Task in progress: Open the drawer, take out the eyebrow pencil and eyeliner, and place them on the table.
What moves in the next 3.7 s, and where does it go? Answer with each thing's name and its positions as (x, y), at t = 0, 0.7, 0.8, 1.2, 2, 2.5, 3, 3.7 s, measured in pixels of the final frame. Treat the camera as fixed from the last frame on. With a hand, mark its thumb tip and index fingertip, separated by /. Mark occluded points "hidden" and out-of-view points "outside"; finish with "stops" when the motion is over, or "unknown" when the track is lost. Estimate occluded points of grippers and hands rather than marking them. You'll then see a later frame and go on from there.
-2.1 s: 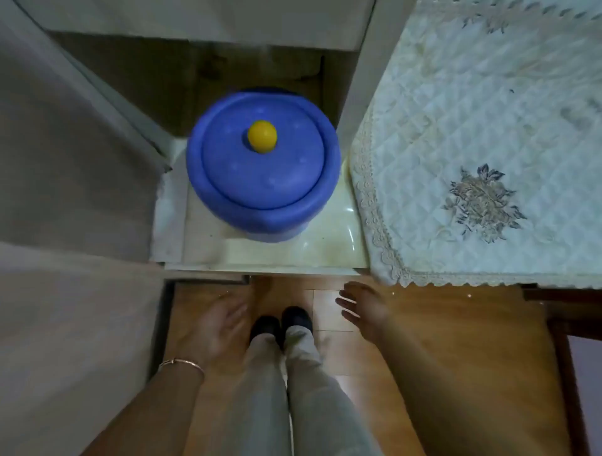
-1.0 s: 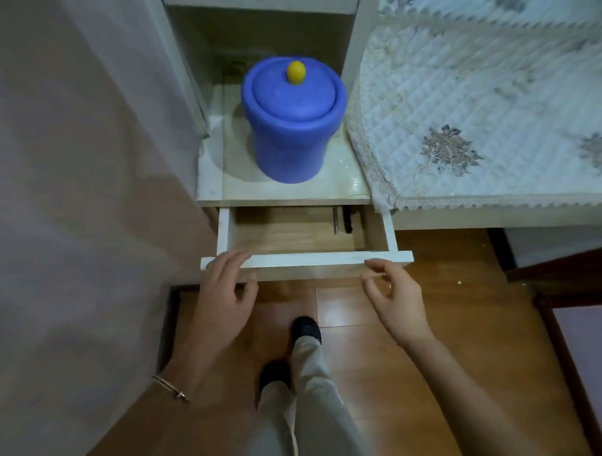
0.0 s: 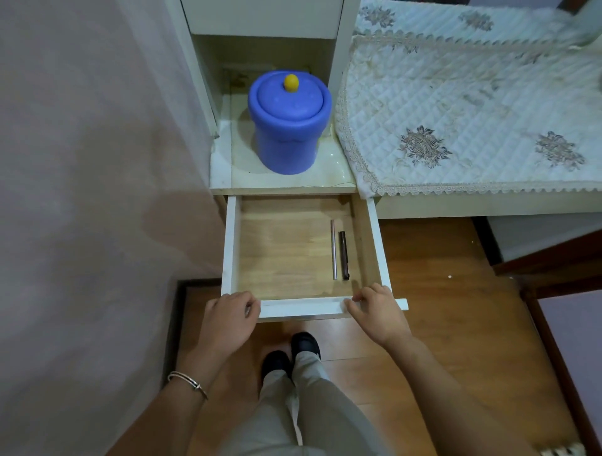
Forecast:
small white drawer with wooden bottom: (306, 260) (296, 272) (296, 272) (296, 272) (296, 272) (296, 272) (296, 272) (306, 262)
silver eyebrow pencil: (334, 249) (334, 249) (334, 249) (330, 241) (372, 119) (373, 123) stops
black eyeliner pen: (343, 255) (343, 255) (339, 250) (340, 251) (401, 136) (403, 129) stops
left hand: (254, 298)/(254, 314) (320, 258)/(319, 258) (325, 255)/(323, 256) (331, 253)/(322, 259) (374, 140)/(371, 141) (377, 137)/(373, 140) (342, 184)/(342, 187) (269, 282)/(262, 290)
right hand: (347, 297)/(354, 298) (346, 254)/(343, 252) (344, 251)/(341, 245) (340, 248)/(344, 247) (402, 135)/(403, 129) (406, 129)/(402, 130) (390, 175)/(387, 171) (339, 294)/(344, 282)

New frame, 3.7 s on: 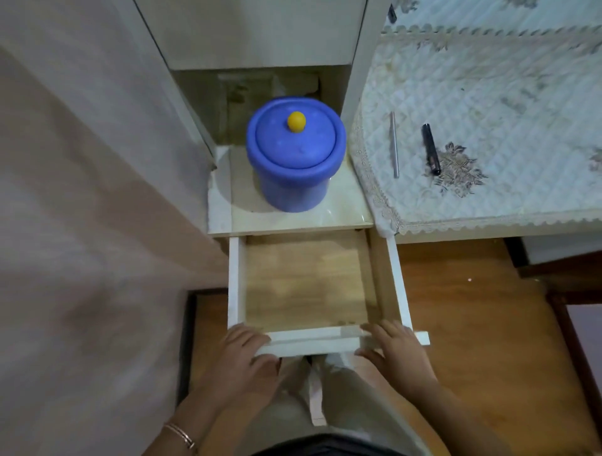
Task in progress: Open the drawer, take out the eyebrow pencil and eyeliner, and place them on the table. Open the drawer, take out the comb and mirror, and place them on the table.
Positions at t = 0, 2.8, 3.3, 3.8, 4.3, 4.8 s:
small white drawer with wooden bottom: (318, 296) (312, 246) stops
wide white drawer: (499, 232) (499, 232) (506, 233) (515, 233) (559, 260) (590, 271)

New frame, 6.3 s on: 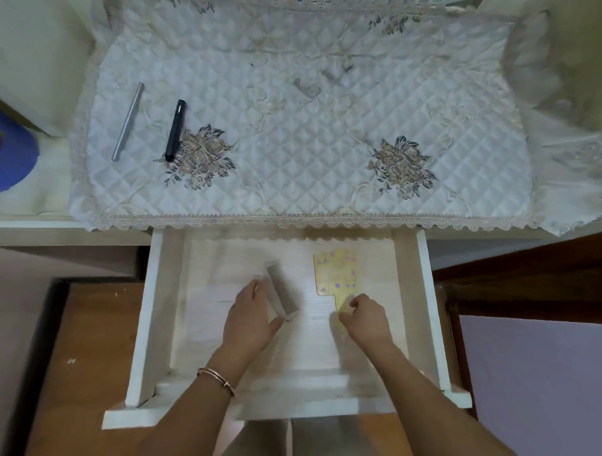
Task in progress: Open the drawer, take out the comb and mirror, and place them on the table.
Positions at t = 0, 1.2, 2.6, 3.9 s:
wide white drawer: (290, 327) (290, 327) (283, 350) (277, 208)
white comb: (279, 291) (221, 182) (226, 134) (226, 134)
yellow hand mirror: (337, 279) (304, 185) (284, 124) (284, 124)
left hand: (285, 312)/(263, 275) (221, 194)/(212, 184) (210, 379)/(213, 363) (218, 234)/(205, 190)
right hand: (344, 311)/(352, 301) (316, 241)/(319, 230) (327, 390)/(334, 383) (346, 221)/(338, 193)

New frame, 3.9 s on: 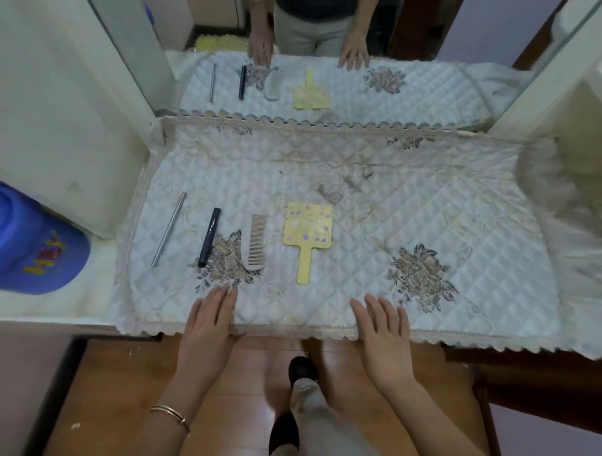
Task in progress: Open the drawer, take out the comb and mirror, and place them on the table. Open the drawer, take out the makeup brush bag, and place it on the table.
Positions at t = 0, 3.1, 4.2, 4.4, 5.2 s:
wide white drawer: (299, 340) hidden (340, 340) stops
small white drawer with wooden bottom: hidden (584, 349) (601, 401) (598, 406) (594, 437)
left hand: (239, 337)/(230, 293) (444, 350)/(458, 346) (560, 425)/(533, 401) (558, 434)/(537, 415) outside
right hand: (366, 332)/(357, 301) (538, 338)/(531, 329) outside outside outside

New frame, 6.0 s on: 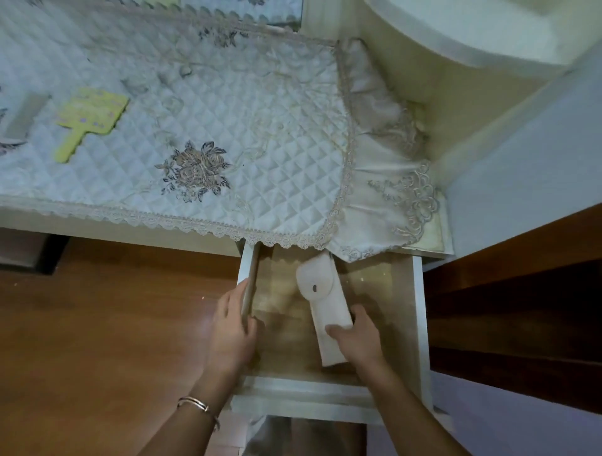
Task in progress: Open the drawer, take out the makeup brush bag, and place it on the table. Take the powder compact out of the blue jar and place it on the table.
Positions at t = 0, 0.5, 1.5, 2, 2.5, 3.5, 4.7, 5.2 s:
small white drawer with wooden bottom: (334, 334) (334, 334) (332, 310) (347, 286) (338, 260) (320, 280) hidden hidden
cream makeup brush pouch: (326, 308) (300, 195) (291, 146) stops
left hand: (250, 316)/(245, 277) (253, 295)/(250, 257) (273, 363)/(268, 347) (288, 303)/(264, 246) (257, 263)/(269, 215) outside unknown
right hand: (329, 324)/(341, 312) (305, 208)/(311, 199) (355, 379)/(360, 357) (368, 295)/(385, 257) (376, 256)/(376, 219) (274, 445)/(285, 418) unknown

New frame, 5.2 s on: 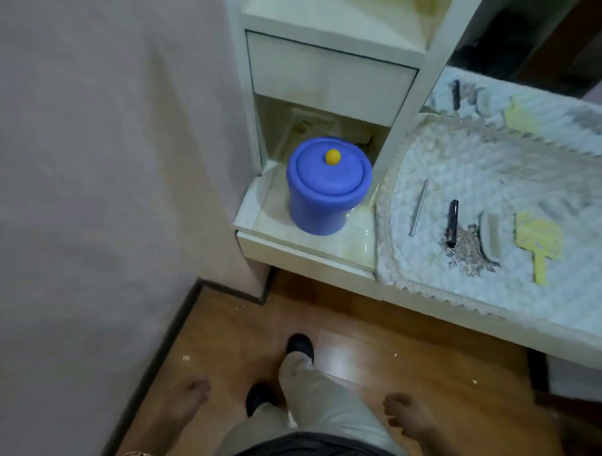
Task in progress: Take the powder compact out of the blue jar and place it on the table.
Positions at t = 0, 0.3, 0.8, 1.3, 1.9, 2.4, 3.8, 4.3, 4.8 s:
blue jar lid with yellow knob: (330, 167) (330, 167) (330, 167) (330, 167) (360, 154) (411, 185) (330, 166) stops
round white powder compact: hidden hidden hidden hidden (317, 164) (328, 184) (301, 116) (440, 228) (447, 254)

